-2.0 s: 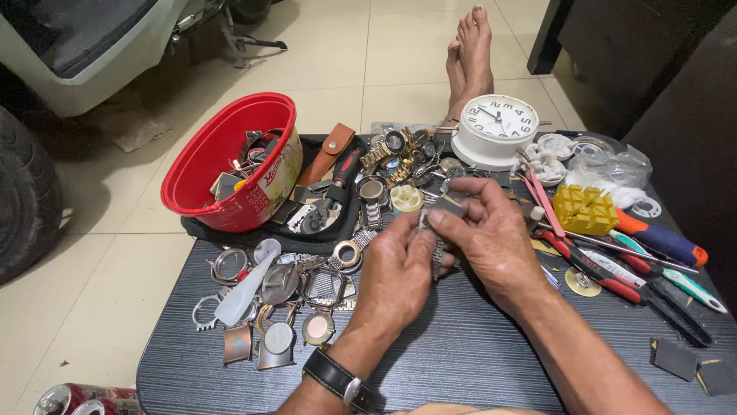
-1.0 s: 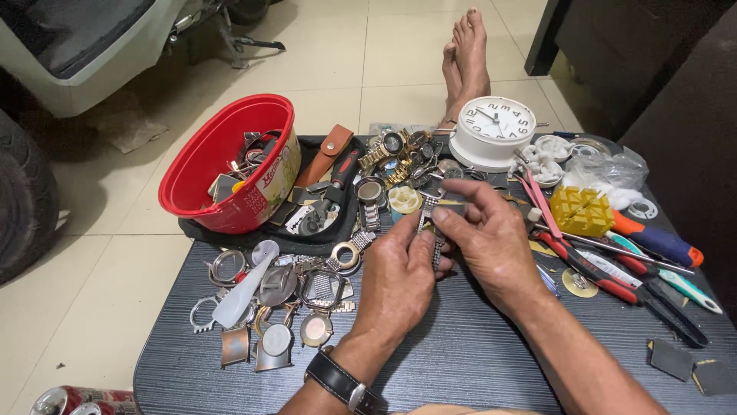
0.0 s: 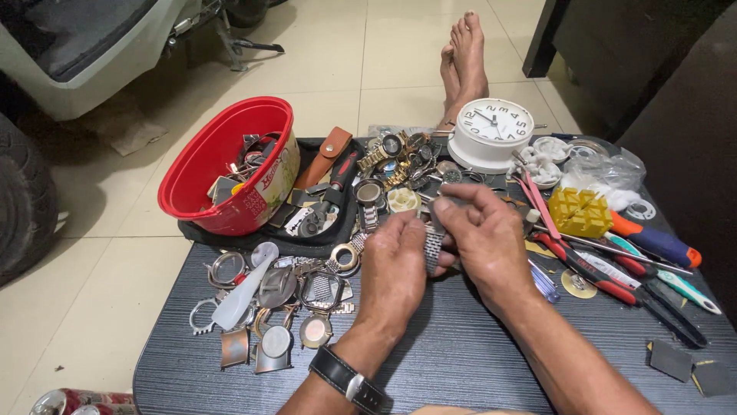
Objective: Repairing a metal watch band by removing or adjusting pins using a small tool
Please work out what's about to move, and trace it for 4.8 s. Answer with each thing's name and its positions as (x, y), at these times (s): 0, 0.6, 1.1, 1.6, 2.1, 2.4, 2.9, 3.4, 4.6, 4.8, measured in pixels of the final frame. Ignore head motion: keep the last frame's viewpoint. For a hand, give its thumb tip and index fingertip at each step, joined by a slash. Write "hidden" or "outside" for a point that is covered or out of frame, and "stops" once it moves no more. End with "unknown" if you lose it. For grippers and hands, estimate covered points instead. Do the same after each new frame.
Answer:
silver metal-band wristwatch: (431, 239) (425, 237) (421, 236) (425, 236) (438, 235) (442, 249) (447, 239) (445, 231) (448, 227) (443, 241)
dark gray sandpaper piece: (443, 212) (446, 218) (438, 220) (450, 234) (453, 225) (438, 225) (442, 218) (442, 238) (446, 241) (454, 222)
left hand: (407, 224)/(423, 218) (433, 245)/(437, 216) (425, 237)/(429, 240) (417, 217)/(405, 209) (420, 221)/(404, 202) (416, 225)/(410, 202) (443, 235)/(428, 200) (429, 248)/(413, 204) stops
right hand: (438, 205)/(442, 188) (435, 207)/(450, 188) (423, 225)/(417, 209) (436, 228)/(435, 222) (450, 212)/(444, 199) (447, 216)/(449, 204) (457, 207)/(459, 194) (447, 228)/(450, 199) (448, 232)/(452, 188) (457, 211)/(464, 190)

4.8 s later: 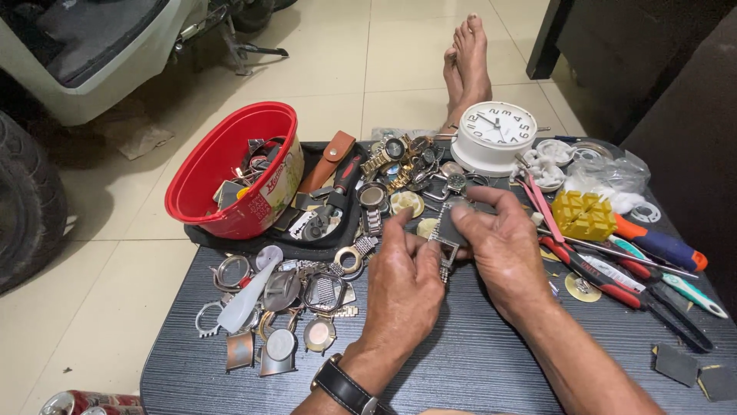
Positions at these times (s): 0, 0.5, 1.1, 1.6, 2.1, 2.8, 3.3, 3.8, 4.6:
silver metal-band wristwatch: (444, 244) (447, 254) (452, 255) (439, 241) (447, 251) (455, 257) (447, 254) (457, 255) (443, 247)
dark gray sandpaper piece: (455, 225) (445, 228) (447, 225) (453, 241) (447, 224) (449, 221) (453, 230) (454, 225) (455, 236)
left hand: (431, 248)/(412, 211) (436, 251)/(436, 245) (441, 258)/(443, 249) (431, 247)/(433, 238) (435, 249)/(437, 244) (448, 245)/(442, 237) (440, 253)/(444, 233) (447, 255)/(453, 243) (439, 253)/(440, 239)
right hand: (458, 215)/(465, 193) (443, 223)/(444, 206) (447, 212)/(453, 206) (448, 231)/(456, 200) (449, 209)/(453, 213) (449, 209)/(448, 209) (448, 229)/(451, 200) (451, 216)/(458, 204) (454, 232)/(458, 201)

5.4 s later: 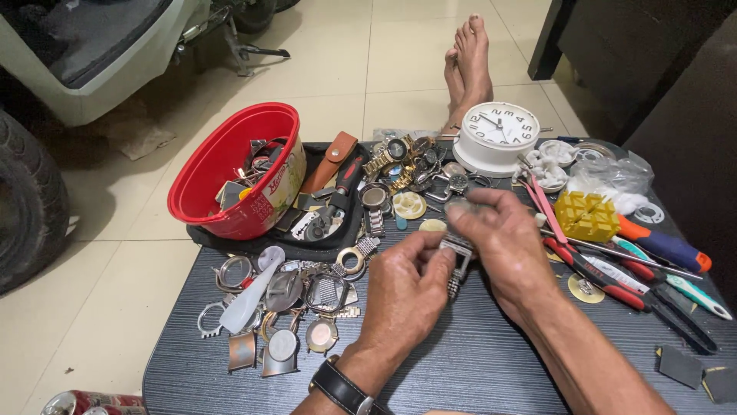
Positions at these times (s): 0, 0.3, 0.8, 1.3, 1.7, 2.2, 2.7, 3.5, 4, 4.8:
silver metal-band wristwatch: (457, 256) (442, 251) (455, 259) (444, 253) (446, 259) (451, 243) (447, 241) (446, 253) (447, 248) (435, 243)
dark gray sandpaper piece: (457, 222) (453, 242) (450, 226) (452, 228) (445, 228) (456, 209) (446, 237) (447, 226) (453, 224) (444, 237)
left hand: (448, 258)/(453, 247) (435, 249)/(438, 238) (449, 259)/(454, 257) (430, 240)/(433, 229) (430, 244)/(437, 244) (443, 258)/(437, 228) (435, 251)/(448, 243) (437, 255)/(443, 238) (438, 253)/(447, 241) (427, 247)/(435, 231)
right hand: (453, 218)/(465, 195) (452, 235)/(451, 199) (449, 216)/(458, 211) (451, 219)/(466, 205) (445, 224)/(446, 217) (452, 214)/(466, 193) (446, 230)/(452, 192) (444, 217)/(456, 203) (457, 213)/(460, 206) (441, 229)/(449, 205)

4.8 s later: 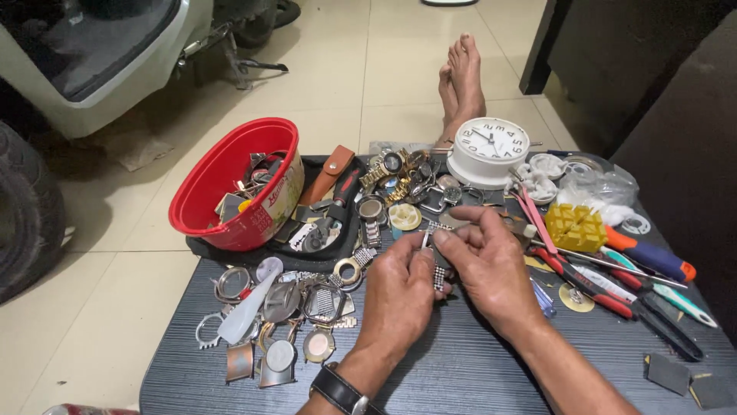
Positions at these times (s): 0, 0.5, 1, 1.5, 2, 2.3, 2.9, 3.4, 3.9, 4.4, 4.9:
silver metal-band wristwatch: (434, 254) (435, 249) (446, 253) (434, 250) (461, 254) (455, 254) (420, 239) (445, 245) (438, 253) (434, 250) (411, 245)
dark gray sandpaper piece: (443, 248) (449, 242) (456, 231) (444, 245) (467, 234) (463, 246) (454, 253) (460, 228) (448, 246) (448, 250) (515, 233)
left hand: (427, 257)/(434, 242) (428, 255)/(436, 238) (438, 255)/(444, 249) (423, 245)/(430, 247) (438, 238)/(448, 256) (430, 226)/(437, 231) (430, 244)/(422, 228) (432, 239)/(442, 242) (425, 244)/(436, 246) (433, 247)/(435, 241) (403, 235)/(411, 238)
right hand: (440, 239)/(448, 216) (448, 232)/(457, 211) (458, 221)/(463, 210) (444, 234)/(464, 210) (472, 225)/(465, 207) (462, 233)/(446, 214) (458, 239)/(450, 215) (468, 212)/(479, 204) (451, 232)/(471, 213) (447, 238)/(465, 212) (521, 226)/(528, 213)

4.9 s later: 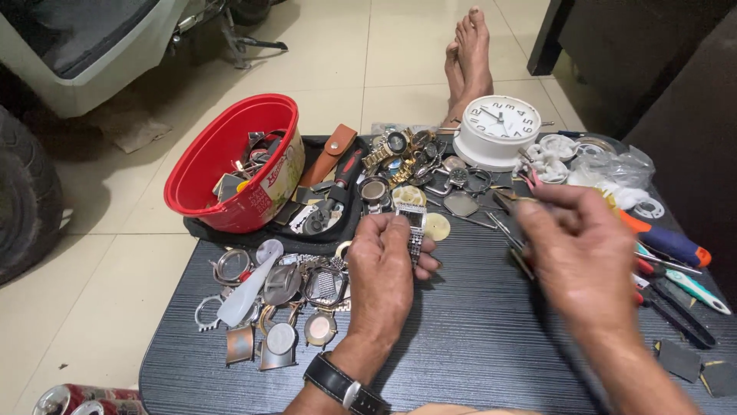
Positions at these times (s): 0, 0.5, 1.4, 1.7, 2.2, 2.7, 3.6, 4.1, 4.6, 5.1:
silver metal-band wristwatch: (411, 231) (431, 237) (445, 242) (453, 251) (443, 247) (439, 243) (437, 238) (423, 252) stops
dark gray sandpaper piece: (518, 219) (465, 243) (465, 234) (461, 236) (462, 237) (462, 240) (486, 235) (463, 251) stops
yellow plastic watch band holder: (610, 201) (610, 201) (610, 201) (610, 201) (610, 201) (610, 201) (610, 201) (610, 201) (607, 164) (594, 147)
green and white toothbrush: (682, 279) (682, 279) (682, 279) (682, 279) (682, 279) (682, 279) (682, 279) (682, 279) (582, 213) (607, 233)
left hand: (403, 220)/(412, 223) (427, 234)/(434, 219) (438, 257)/(455, 237) (443, 267)/(460, 250) (439, 258)/(452, 238) (434, 257)/(449, 233) (424, 252)/(437, 221) (456, 245)/(458, 255) stops
right hand: (525, 211)/(533, 198) (471, 239)/(469, 220) (470, 211)/(474, 205) (462, 213)/(469, 209) (463, 218)/(465, 217) (466, 226)/(470, 223) (493, 209)/(499, 194) (519, 206)/(522, 207) (603, 174)/(638, 145) (602, 145)/(627, 121)

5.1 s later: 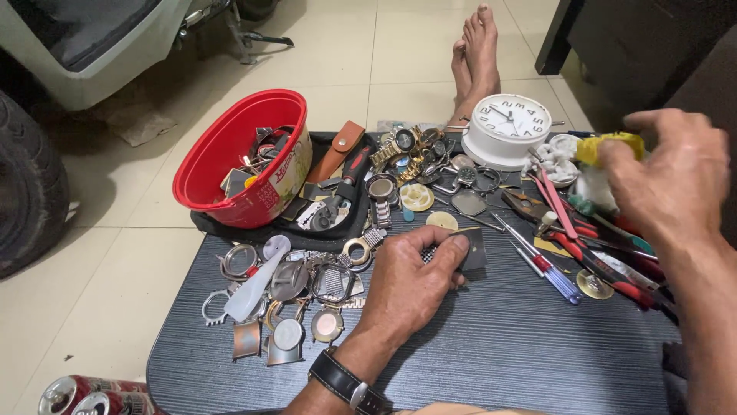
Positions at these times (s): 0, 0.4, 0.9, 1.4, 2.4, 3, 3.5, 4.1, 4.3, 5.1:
silver metal-band wristwatch: (428, 252) (429, 254) (431, 257) (430, 258) (432, 256) (431, 256) (437, 258) (443, 260) (440, 251) (448, 238)
yellow plastic watch band holder: (608, 149) (620, 133) hidden hidden hidden hidden hidden hidden hidden hidden
bunch of tools: red-black pliers, pink tweezers, small hammer: (582, 240) (582, 240) (582, 240) (582, 240) (565, 220) (605, 211) (620, 226) stops
small screwdrivers with clear blue handles: (549, 270) (549, 270) (549, 270) (549, 270) (549, 270) (549, 270) (518, 239) (571, 268) (591, 280) (591, 280)
left hand: (464, 247)/(467, 257) (464, 249)/(467, 258) (466, 251)/(469, 261) (462, 249)/(467, 261) (464, 250)/(469, 261) (463, 250)/(468, 260) (456, 246)/(466, 249) (447, 240)/(458, 241) (465, 258)/(461, 240) (459, 252)/(463, 240)
right hand: (615, 148)/(641, 124) (551, 259)/(577, 214) (652, 122)/(662, 114) (602, 189)/(641, 178) (562, 243)/(569, 219) (598, 210)/(611, 187) (517, 263)/(539, 259) (510, 242)/(516, 227) (482, 248)/(478, 247) (482, 241)/(481, 238)

